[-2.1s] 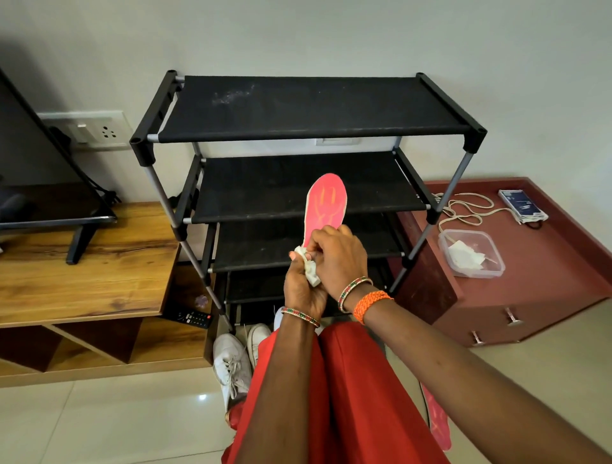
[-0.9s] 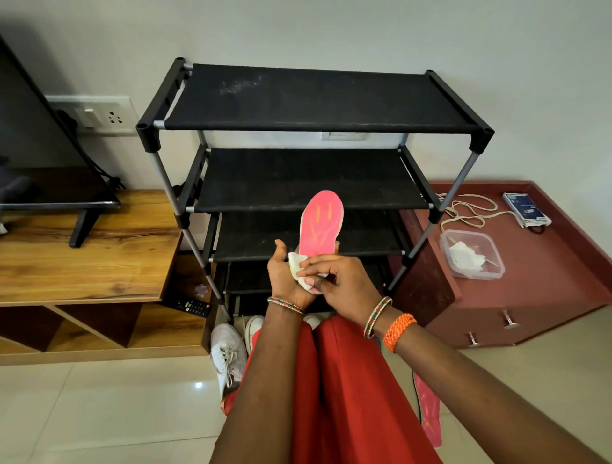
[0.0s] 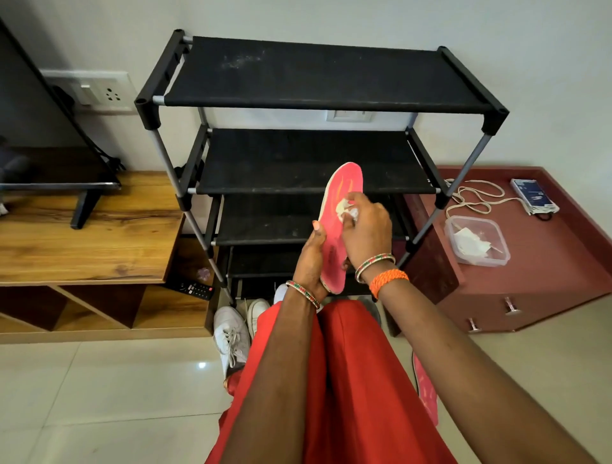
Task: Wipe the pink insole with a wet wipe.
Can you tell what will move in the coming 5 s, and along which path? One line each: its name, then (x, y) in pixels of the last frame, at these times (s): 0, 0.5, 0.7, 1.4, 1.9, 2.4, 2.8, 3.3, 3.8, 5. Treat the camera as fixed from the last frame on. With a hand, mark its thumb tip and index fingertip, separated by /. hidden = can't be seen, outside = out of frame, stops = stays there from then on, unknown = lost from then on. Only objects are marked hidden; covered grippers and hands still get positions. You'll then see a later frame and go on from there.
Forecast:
pink insole with dark printed heel: (337, 228) (335, 230) (337, 219) (328, 216) (341, 229) (342, 229) (342, 225) (330, 219) (327, 233) (308, 269)
crumpled white wet wipe: (345, 209) (346, 215) (340, 225) (324, 232) (340, 229) (341, 230) (328, 239) (316, 245) (321, 218) (320, 244)
left hand: (319, 221)/(344, 226) (314, 223)/(339, 228) (315, 222)/(346, 228) (308, 224)/(338, 233) (320, 230)/(349, 245) (321, 229)/(351, 242) (322, 231)/(351, 237) (304, 228)/(345, 228) (311, 224)/(339, 223) (305, 237)/(331, 228)
right hand: (351, 214)/(348, 192) (353, 224)/(342, 198) (343, 229)/(337, 205) (334, 240)/(322, 232) (343, 233)/(334, 228) (349, 234)/(336, 229) (339, 254)/(325, 247) (324, 257)/(313, 253) (336, 222)/(320, 217) (338, 255)/(319, 255)

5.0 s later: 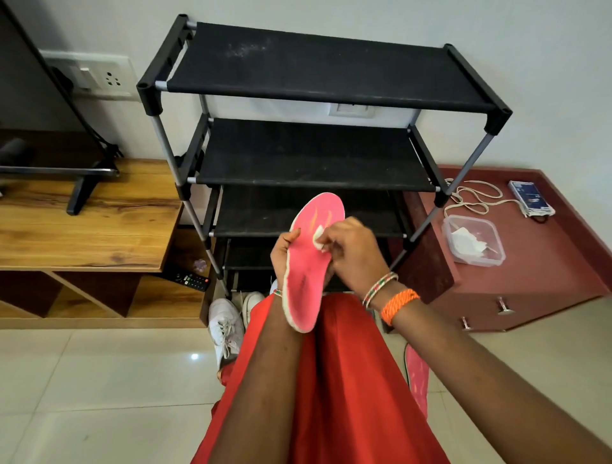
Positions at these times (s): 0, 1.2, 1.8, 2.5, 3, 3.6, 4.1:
pink insole with dark printed heel: (307, 262) (320, 260) (326, 264) (320, 266) (324, 265) (313, 263) (321, 264)
crumpled white wet wipe: (319, 237) (315, 209) (320, 198) (315, 231) (322, 211) (318, 231) (331, 218)
left hand: (305, 230)/(331, 222) (316, 236)/(336, 225) (321, 246)/(339, 236) (313, 247)/(332, 233) (315, 245)/(337, 232) (305, 241)/(332, 230) (313, 240)/(332, 229)
right hand: (337, 249)/(319, 249) (319, 214)/(312, 205) (324, 206)/(318, 196) (329, 244)/(311, 233) (327, 218)/(319, 205) (318, 230)/(314, 218) (328, 214)/(329, 213)

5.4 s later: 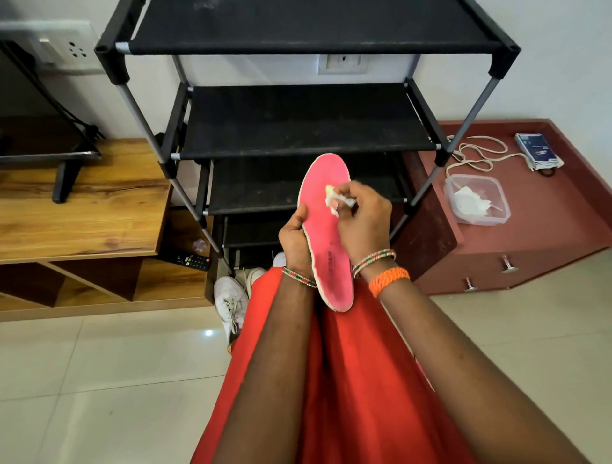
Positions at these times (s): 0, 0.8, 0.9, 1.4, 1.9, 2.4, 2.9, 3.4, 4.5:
pink insole with dark printed heel: (324, 233) (330, 236) (330, 237) (329, 240) (334, 243) (328, 239) stops
crumpled white wet wipe: (336, 197) (344, 171) (345, 181) (331, 168) (329, 168) (315, 187) (337, 171) (318, 191) (333, 165)
left hand: (309, 206)/(336, 201) (314, 203)/(344, 208) (312, 204)/(343, 207) (312, 203)/(343, 205) (311, 202)/(346, 202) (306, 202)/(343, 201) (306, 196)/(348, 199) (307, 198)/(349, 200) (303, 197)/(342, 202)
right hand: (343, 205)/(334, 197) (355, 175)/(343, 169) (355, 188)/(343, 178) (338, 174)/(327, 154) (339, 171)/(325, 165) (334, 186)/(314, 192) (354, 178)/(336, 176) (339, 199)/(320, 201) (349, 171)/(336, 169)

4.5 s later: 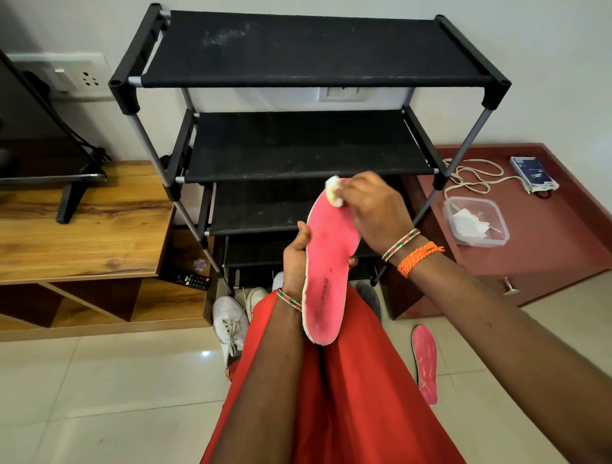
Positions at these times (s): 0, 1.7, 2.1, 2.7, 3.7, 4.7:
pink insole with dark printed heel: (328, 261) (325, 264) (327, 258) (329, 248) (315, 238) (302, 218)
crumpled white wet wipe: (334, 190) (308, 235) (314, 223) (333, 186) (327, 252) (312, 259)
right hand: (350, 197)/(337, 194) (311, 239)/(305, 231) (327, 230)/(315, 224) (346, 194)/(335, 189) (345, 251)/(321, 249) (323, 266)/(307, 256)

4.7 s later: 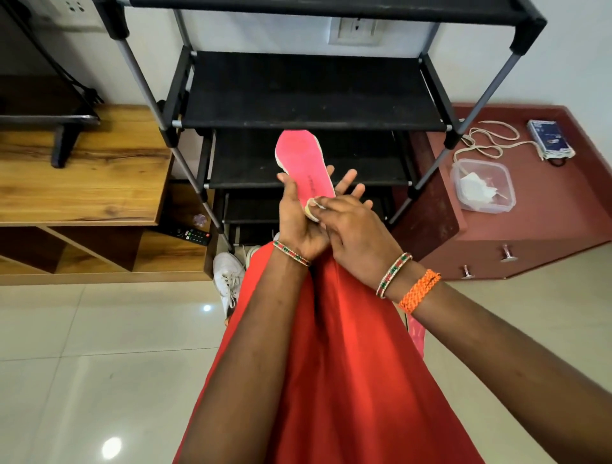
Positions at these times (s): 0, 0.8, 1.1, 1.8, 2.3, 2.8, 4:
pink insole with dark printed heel: (305, 168) (314, 169) (318, 170) (393, 175) (422, 262) (398, 292) (389, 306)
pink insole with yellow streaks: (417, 335) (417, 335) (417, 335) (417, 335) (417, 335) (417, 335) (417, 295)
crumpled white wet wipe: (313, 209) (319, 218) (360, 197) (434, 194) (446, 292) (410, 317) (424, 323)
left hand: (285, 171)/(337, 170) (298, 173)/(358, 171) (294, 162)/(345, 172) (388, 181)/(414, 181) (400, 262)/(405, 259) (384, 282)/(388, 282) (375, 314)/(389, 315)
right hand: (324, 215)/(308, 207) (321, 209)/(316, 204) (362, 193)/(351, 186) (408, 197)/(422, 209) (432, 290)/(444, 302) (405, 311)/(405, 314) (417, 316)/(423, 321)

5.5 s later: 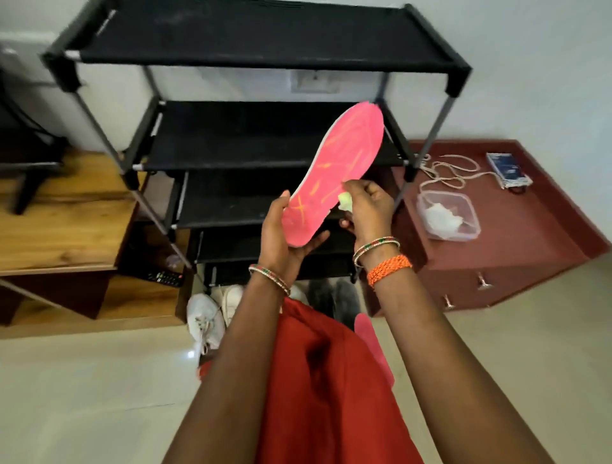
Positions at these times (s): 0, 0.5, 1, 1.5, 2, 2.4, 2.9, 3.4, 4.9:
pink insole with yellow streaks: (333, 174) (292, 164) (300, 163) (299, 164) (299, 166) (298, 164) (294, 159) (283, 165) (301, 159)
crumpled white wet wipe: (345, 201) (322, 183) (303, 185) (298, 183) (308, 182) (288, 194) (285, 194) (286, 202) (293, 197)
left hand: (293, 196)/(307, 196) (283, 183)/(282, 171) (302, 182)/(300, 174) (311, 189)/(299, 182) (293, 191)/(301, 188) (274, 185)/(299, 179) (279, 186)/(297, 178) (273, 176)/(303, 174) (285, 188)/(308, 185)
right hand: (342, 181)/(346, 189) (331, 184)/(327, 179) (314, 184)/(315, 180) (301, 176)/(310, 180) (320, 180)/(321, 171) (288, 191)/(285, 186) (286, 202)/(279, 198) (284, 211)/(284, 204) (291, 193)/(294, 194)

